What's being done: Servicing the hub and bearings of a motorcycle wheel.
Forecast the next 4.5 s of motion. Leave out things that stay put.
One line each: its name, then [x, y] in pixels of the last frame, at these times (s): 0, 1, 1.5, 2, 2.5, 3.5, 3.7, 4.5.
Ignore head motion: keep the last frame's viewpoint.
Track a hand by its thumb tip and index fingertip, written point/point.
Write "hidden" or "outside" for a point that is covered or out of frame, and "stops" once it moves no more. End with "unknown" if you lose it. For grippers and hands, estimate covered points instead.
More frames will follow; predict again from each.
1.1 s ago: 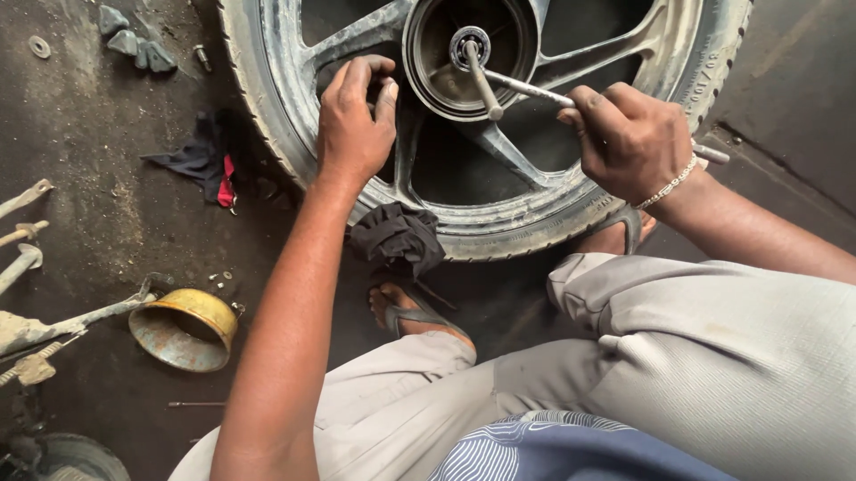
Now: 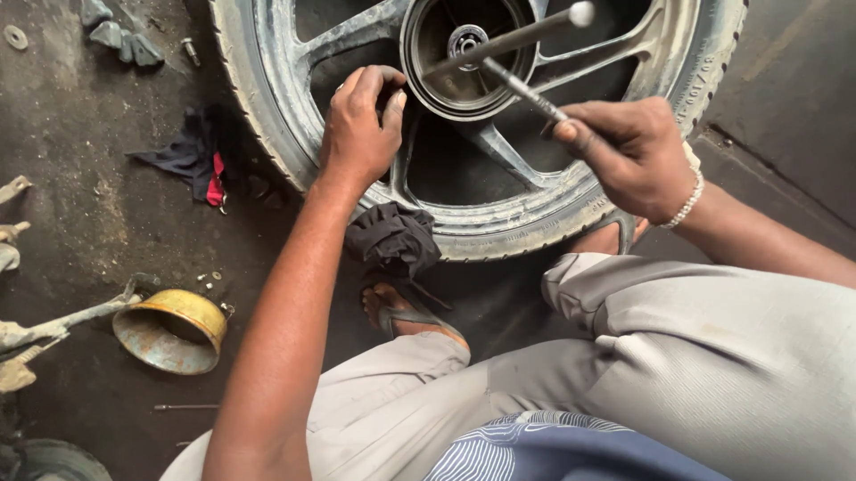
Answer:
metal T-handle socket wrench: [551, 111] [551, 99] [625, 74] hidden hidden outside stops
crumpled black rag: [393, 238] [393, 238] [393, 238] [393, 238] [393, 238] [553, 205] [505, 97] [466, 48]
left hand: [402, 96]/[397, 81] outside unknown
right hand: [560, 126]/[554, 121] [549, 116]/[548, 110] [613, 97]/[624, 98] [843, 12]/[805, 46] [827, 9]/[791, 43] [566, 173]/[536, 139] [518, 102]/[495, 59] [504, 57]/[500, 12]

